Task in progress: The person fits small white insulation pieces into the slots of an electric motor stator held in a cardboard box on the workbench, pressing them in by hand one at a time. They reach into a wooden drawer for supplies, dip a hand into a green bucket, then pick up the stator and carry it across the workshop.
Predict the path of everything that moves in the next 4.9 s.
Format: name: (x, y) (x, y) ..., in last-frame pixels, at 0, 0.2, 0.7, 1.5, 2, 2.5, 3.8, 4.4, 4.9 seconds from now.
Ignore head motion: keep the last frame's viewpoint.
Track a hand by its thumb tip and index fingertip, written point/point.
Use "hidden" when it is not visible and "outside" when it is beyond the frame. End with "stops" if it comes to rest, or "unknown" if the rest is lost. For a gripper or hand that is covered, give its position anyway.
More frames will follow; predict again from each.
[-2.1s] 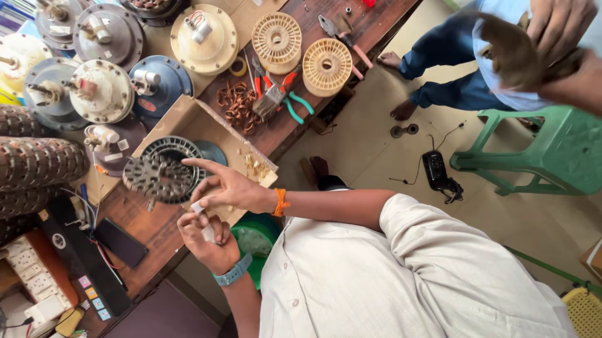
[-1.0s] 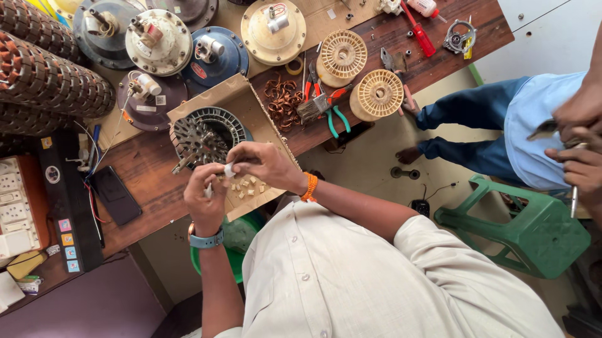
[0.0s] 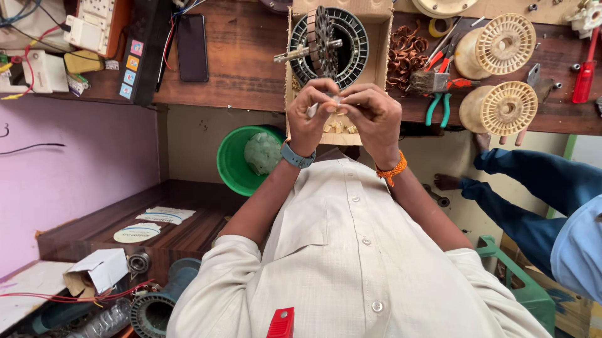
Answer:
slotted metal stator with shaft: (322, 43) (322, 43) (316, 45) (322, 38) (310, 39) (315, 38) (321, 40) stops
bunch of white insulation pieces: (303, 108) (305, 109) hidden hidden hidden hidden hidden (291, 102) (291, 93)
small white insulation piece: (337, 100) (338, 96) (361, 67) (330, 40) (327, 38) (324, 35) hidden hidden hidden
left hand: (335, 103)/(333, 103) (291, 97)/(309, 85) (311, 79)/(300, 66) (327, 67)/(317, 28) (317, 64)/(305, 27) (321, 59)/(307, 29) (296, 48)/(297, 26) (276, 68)/(304, 54) (282, 74)/(280, 58)
right hand: (339, 105)/(342, 101) (338, 106)/(346, 102) (363, 68)/(365, 69) (334, 43)/(336, 39) (317, 41)/(319, 39) (329, 39)/(330, 30) (338, 54)/(331, 50) (296, 99)/(290, 91) (323, 75)/(317, 65)

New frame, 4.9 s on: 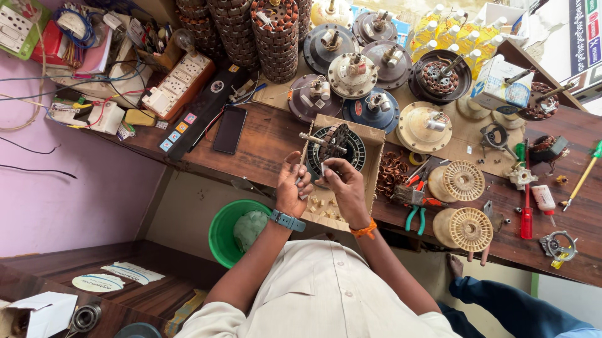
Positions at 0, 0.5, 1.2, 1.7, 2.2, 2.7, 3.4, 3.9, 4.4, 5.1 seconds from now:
slotted metal stator with shaft: (332, 146) (332, 146) (332, 146) (332, 146) (330, 148) (332, 149) (330, 145) (340, 156) stops
bunch of white insulation pieces: (299, 179) hidden hidden hidden hidden hidden (288, 161) (289, 183) (287, 190) (285, 200)
small white insulation piece: (325, 169) (330, 179) (322, 187) (323, 196) (332, 155) (330, 147) (324, 138) hidden hidden hidden
left hand: (296, 164)/(298, 153) (324, 180)/(330, 174) (328, 196)/(318, 188) (325, 189)/(316, 195) (332, 168)/(323, 154) (325, 164)/(323, 144) (306, 159)/(306, 141) (280, 159)/(299, 156) (285, 180)/(300, 161) (283, 179)/(301, 174)
right hand: (328, 171)/(325, 163) (338, 177)/(334, 180) (324, 187)/(324, 184) (325, 195)/(327, 191) (336, 157)/(340, 157) (330, 156)/(334, 144) (318, 147)/(324, 143) (338, 179)/(339, 171) (309, 206)/(305, 195) (295, 206)/(297, 193)

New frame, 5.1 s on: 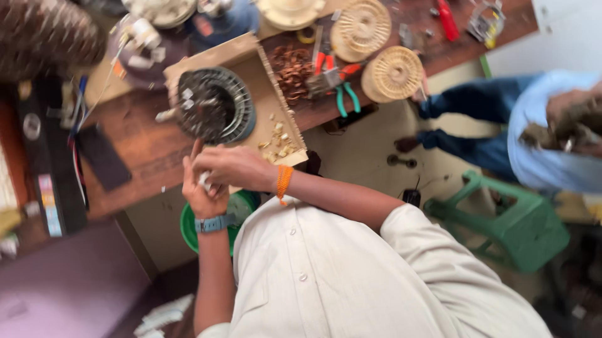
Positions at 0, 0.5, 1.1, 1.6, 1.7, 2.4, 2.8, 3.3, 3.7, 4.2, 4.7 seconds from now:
bunch of white insulation pieces: (204, 180) (197, 181) (209, 181) (222, 182) (225, 182) hidden hidden (219, 182) (224, 191) hidden hidden
small white insulation piece: hidden hidden (241, 117) (267, 98) (252, 115) hidden hidden (232, 162) (241, 158) (246, 186) (242, 176)
left hand: (182, 163)/(198, 143) (179, 158)/(200, 148) (190, 157)/(198, 150) (225, 169)/(221, 154) (216, 165)/(219, 152) (193, 155)/(215, 151) (204, 153)/(209, 146) (200, 161)/(207, 154) (214, 165)/(215, 155) (250, 190)/(237, 177) (239, 175)/(236, 177)
right hand: (211, 184)/(202, 171) (202, 181)/(200, 170) (247, 123)/(242, 108) (277, 98)/(267, 89) (259, 115)/(249, 105) (230, 189)/(224, 180) (230, 185)/(222, 175) (240, 157)/(230, 149) (244, 154)/(244, 152) (243, 174)/(246, 171) (244, 180)/(242, 170)

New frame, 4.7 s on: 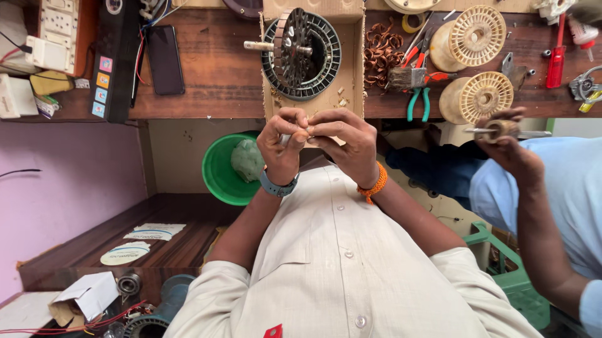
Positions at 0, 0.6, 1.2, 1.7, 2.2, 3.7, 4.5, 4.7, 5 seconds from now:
bunch of white insulation pieces: hidden hidden hidden hidden hidden (260, 140) (293, 141) stops
small white insulation piece: (307, 134) (309, 77) (289, 50) hidden hidden hidden hidden hidden hidden
left hand: (304, 133)/(299, 133) (296, 92)/(271, 70) (295, 74)/(274, 52) (278, 70)/(269, 51) (280, 69)/(270, 54) (253, 108)/(274, 114) (287, 106)/(307, 117) stops
right hand: (307, 140)/(311, 129) (311, 80)/(318, 82) (294, 54)/(299, 46) (284, 49)/(292, 40) (283, 58)/(289, 50) (327, 111)/(325, 106) (301, 141)/(305, 132) (301, 139)/(302, 127) (307, 131)/(311, 123)

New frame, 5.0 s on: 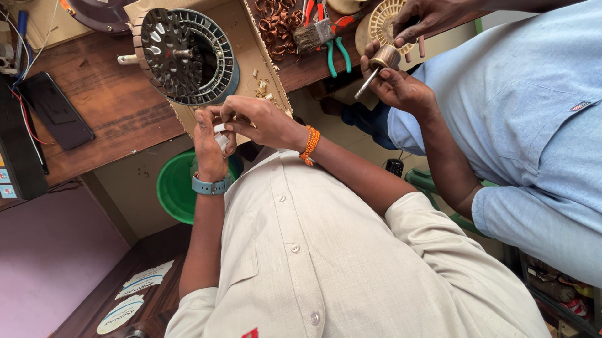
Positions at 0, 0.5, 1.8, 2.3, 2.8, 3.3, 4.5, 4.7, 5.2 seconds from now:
bunch of white insulation pieces: (222, 142) hidden (194, 150) (198, 151) (178, 131) hidden hidden (189, 144) (192, 147)
small white insulation piece: (220, 128) (223, 120) (221, 134) (217, 131) (207, 86) hidden hidden hidden hidden
left hand: (194, 112)/(227, 116) (209, 116)/(216, 123) (226, 132)/(212, 131) (215, 134)/(211, 136) (186, 102)/(172, 92) (179, 74)/(157, 60) (148, 108)/(154, 86) (145, 137)/(152, 94) (142, 134)/(156, 85)
right hand: (229, 128)/(229, 118) (229, 130)/(220, 116) (221, 130)/(220, 123) (225, 139)/(220, 129) (213, 90)/(216, 88) (167, 48)/(169, 43) (189, 90)/(177, 84) (196, 121)/(183, 120) (196, 144)/(167, 134)

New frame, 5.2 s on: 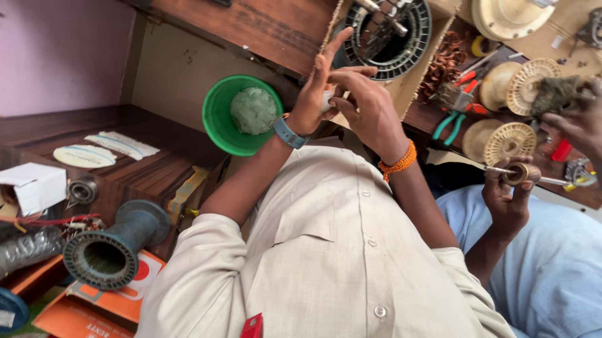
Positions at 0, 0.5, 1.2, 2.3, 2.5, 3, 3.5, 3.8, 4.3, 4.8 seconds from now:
slotted metal stator with shaft: (384, 23) (384, 23) (384, 23) (386, 4) (394, 6) (386, 8) (383, 19) stops
bunch of white insulation pieces: (326, 100) (324, 106) hidden hidden hidden hidden (309, 44) (301, 57) (296, 67) (309, 74)
small white insulation piece: hidden (359, 93) (359, 104) (392, 23) (398, 9) (392, 12) hidden hidden hidden hidden
left hand: (315, 59)/(347, 31) (349, 103)/(354, 80) (358, 105)/(347, 104) (380, 25)/outside (381, 27)/outside (381, 29)/outside outside (265, 16)/(290, 4) (266, 32)/(285, 27) (278, 33)/(300, 31)
right hand: (334, 101)/(328, 76) (366, 96)/(366, 83) (356, 109)/(362, 103) (396, 10)/(402, 7) (398, 17)/(407, 5) (395, 9)/(397, 7) (374, 49)/(373, 43) (312, 72)/(314, 63) (299, 80)/(294, 55) (315, 82)/(317, 49)

